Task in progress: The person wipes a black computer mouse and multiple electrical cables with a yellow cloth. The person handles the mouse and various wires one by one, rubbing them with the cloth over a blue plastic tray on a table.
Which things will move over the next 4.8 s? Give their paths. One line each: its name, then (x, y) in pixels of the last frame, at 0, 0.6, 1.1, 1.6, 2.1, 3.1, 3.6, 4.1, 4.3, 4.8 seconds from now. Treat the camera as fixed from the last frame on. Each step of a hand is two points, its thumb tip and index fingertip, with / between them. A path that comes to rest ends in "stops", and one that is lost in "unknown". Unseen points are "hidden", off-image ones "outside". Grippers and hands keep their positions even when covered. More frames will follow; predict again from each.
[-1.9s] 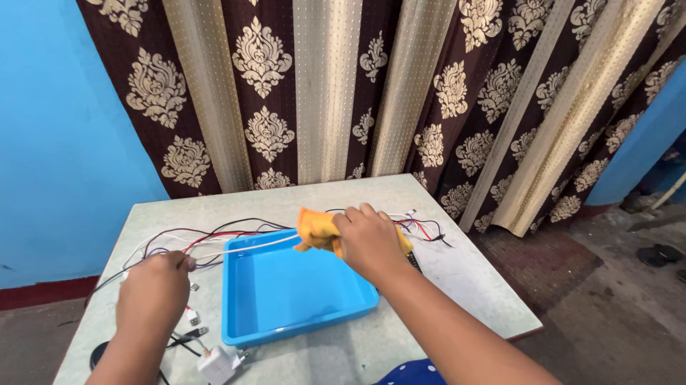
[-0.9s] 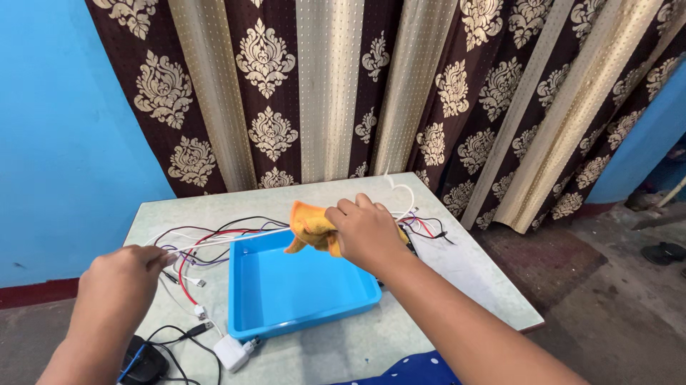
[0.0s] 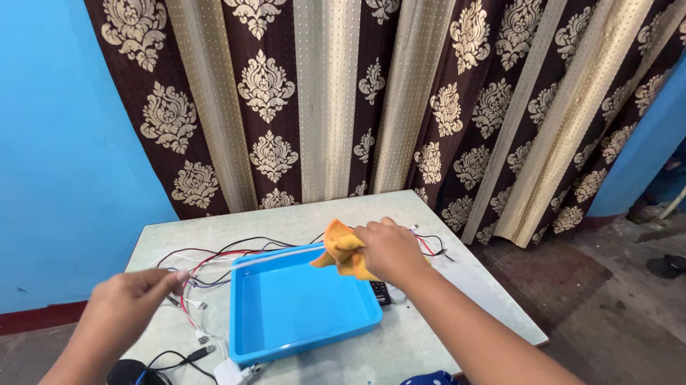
yellow cloth: (347, 250) (277, 258) (305, 261) (287, 269) (285, 281) (269, 289) (276, 295) (276, 298) (273, 298) (282, 289)
thin white cable: (252, 262) (222, 333) (244, 285) (232, 286) (151, 325) (123, 365) (186, 353) (202, 361) (183, 348) (183, 348)
red USB cable: (230, 252) (230, 252) (230, 252) (230, 252) (230, 252) (230, 252) (230, 252) (230, 252) (243, 247) (233, 245)
left hand: (188, 277)/(179, 291) (262, 272)/(260, 276) (217, 308)/(211, 310) (222, 299)/(218, 308) (166, 345)/(143, 344) (196, 327)/(203, 300) (192, 335)/(197, 329) (193, 361)/(191, 369) (203, 334)/(182, 361) (185, 301)/(191, 309)
right hand: (361, 249)/(355, 238) (296, 266)/(294, 251) (329, 263)/(320, 252) (301, 279)/(308, 263) (310, 282)/(306, 275) (283, 292)/(283, 282) (291, 296)/(291, 286) (288, 300)/(290, 289) (285, 301)/(287, 290) (293, 288)/(299, 277)

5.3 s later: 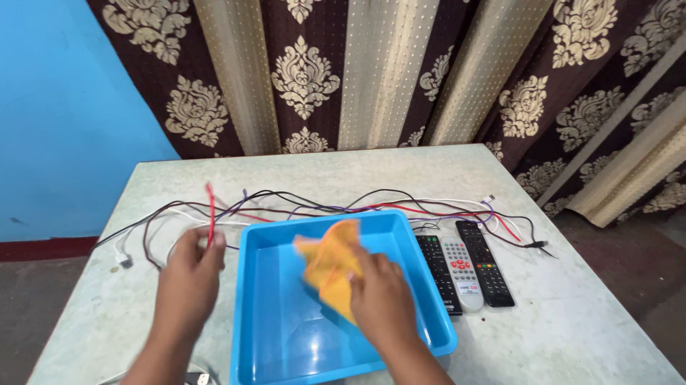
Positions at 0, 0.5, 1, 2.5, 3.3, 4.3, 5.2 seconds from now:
yellow cloth: (334, 265) (292, 280) (359, 254) (230, 188) (352, 115) (261, 151) (406, 54)
red USB cable: (212, 205) (202, 215) (200, 222) (400, 219) (178, 166) (158, 304) (197, 215)
left hand: (218, 246)/(213, 246) (233, 281)/(227, 276) (227, 279)/(224, 272) (213, 181)/(222, 161) (34, 209)/(43, 205) (228, 184)/(221, 205) (110, 256)/(105, 251)
right hand: (349, 280)/(353, 247) (261, 315)/(251, 279) (339, 277)/(349, 242) (218, 198)/(217, 127) (367, 118)/(348, 103) (279, 157)/(261, 145) (431, 67)/(407, 43)

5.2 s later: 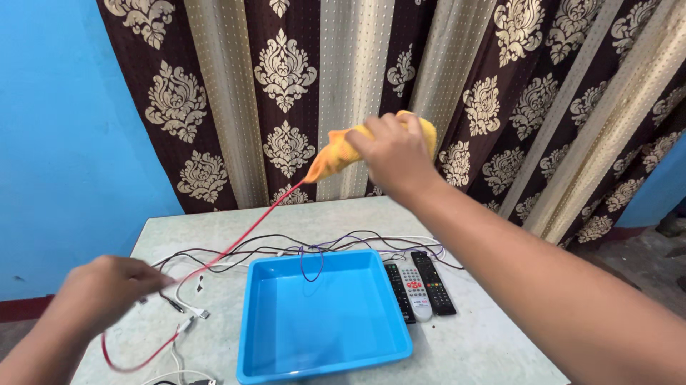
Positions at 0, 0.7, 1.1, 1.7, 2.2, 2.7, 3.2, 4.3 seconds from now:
yellow cloth: (354, 145) (337, 224) (402, 237) (372, 249) (438, 230) (378, 236) (326, 260) (341, 207)
red USB cable: (230, 248) (259, 323) (238, 347) (258, 368) (260, 379) (265, 311) stops
white USB cable: (184, 280) (184, 280) (184, 280) (184, 280) (184, 280) (184, 280) (184, 280) (276, 184)
left hand: (166, 283)/(159, 282) (263, 246)/(259, 266) (253, 299)/(241, 301) (332, 268)/(325, 282) (315, 286)/(317, 293) (370, 334)/(376, 330) (196, 308)/(200, 297) (239, 178)/(233, 181)
right hand: (368, 152)/(353, 140) (351, 223)/(339, 217) (416, 240)/(401, 230) (392, 252)/(377, 244) (454, 242)/(448, 227) (398, 249)/(387, 230) (346, 268)/(335, 251) (338, 195)/(349, 178)

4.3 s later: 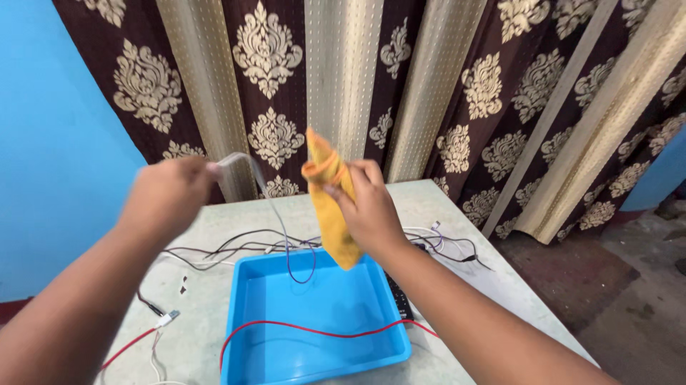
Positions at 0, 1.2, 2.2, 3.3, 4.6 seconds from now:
yellow cloth: (332, 201) (375, 145) (321, 210) (343, 215) (362, 232)
white USB cable: (257, 176) (228, 187) (252, 227) (265, 331) (292, 336)
left hand: (215, 171)/(209, 174) (100, 223)/(117, 229) (230, 235)/(240, 233) (310, 249)/(300, 267) (336, 289)/(330, 275)
right hand: (328, 187)/(341, 168) (390, 156)/(377, 132) (314, 215)/(309, 210) (337, 223)/(332, 216) (374, 239)/(360, 227)

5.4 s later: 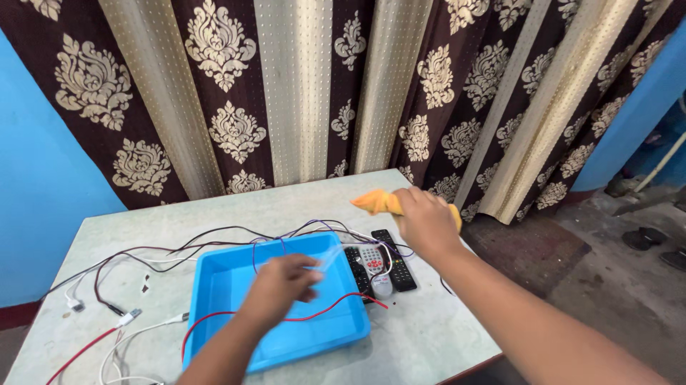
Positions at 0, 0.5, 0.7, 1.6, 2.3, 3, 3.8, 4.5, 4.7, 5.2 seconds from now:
yellow cloth: (391, 203) (332, 218) (314, 230) (239, 229) (418, 162) (248, 189) (282, 230) (210, 244) (217, 234) (291, 211)
white USB cable: (327, 262) (262, 313) stops
black cable: (230, 227) (230, 227) (230, 227) (209, 241) (253, 220) (295, 264) (288, 260) (196, 314) (198, 302) (198, 222)
left hand: (318, 276)/(318, 267) (198, 279)/(198, 270) (190, 284)/(185, 259) (219, 216)/(227, 202) (85, 265)/(76, 295) (204, 222)/(207, 231) (203, 222)/(201, 244) (204, 233)/(220, 238) (190, 228)/(194, 223) (82, 256)/(99, 250)
right hand: (398, 213)/(397, 198) (340, 229)/(336, 213) (326, 240)/(320, 224) (236, 227)/(234, 206) (431, 171)/(428, 151) (251, 199)/(247, 146) (256, 204)/(260, 190) (206, 259)/(191, 205) (240, 234)/(231, 214) (303, 205)/(295, 190)

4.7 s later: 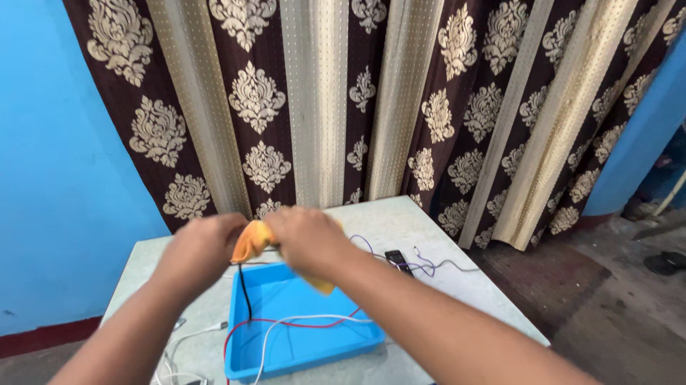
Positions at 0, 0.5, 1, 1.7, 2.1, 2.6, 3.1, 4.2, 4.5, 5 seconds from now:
yellow cloth: (263, 240) (315, 224) (267, 234) (280, 231) (299, 245) (327, 232) (348, 222) (340, 235) (278, 255) (305, 255)
black cable: (245, 294) (246, 234) (277, 287) (243, 288) (249, 247) (254, 237) (255, 236) (270, 247) (271, 278) (240, 251)
left hand: (243, 235)/(244, 233) (169, 255)/(179, 252) (238, 235)/(239, 233) (250, 238)/(251, 234) (216, 256)/(216, 258) (209, 254)/(203, 255) (191, 258)/(187, 258) (245, 249)/(247, 253) (256, 257)/(259, 250) (203, 248)/(205, 252)
right hand: (279, 240)/(273, 225) (324, 219)/(319, 208) (284, 228)/(278, 221) (297, 226)/(289, 218) (310, 246)/(306, 233) (332, 234)/(319, 222) (345, 226)/(336, 211) (329, 208)/(323, 199) (279, 232)/(267, 215) (303, 259)/(310, 246)

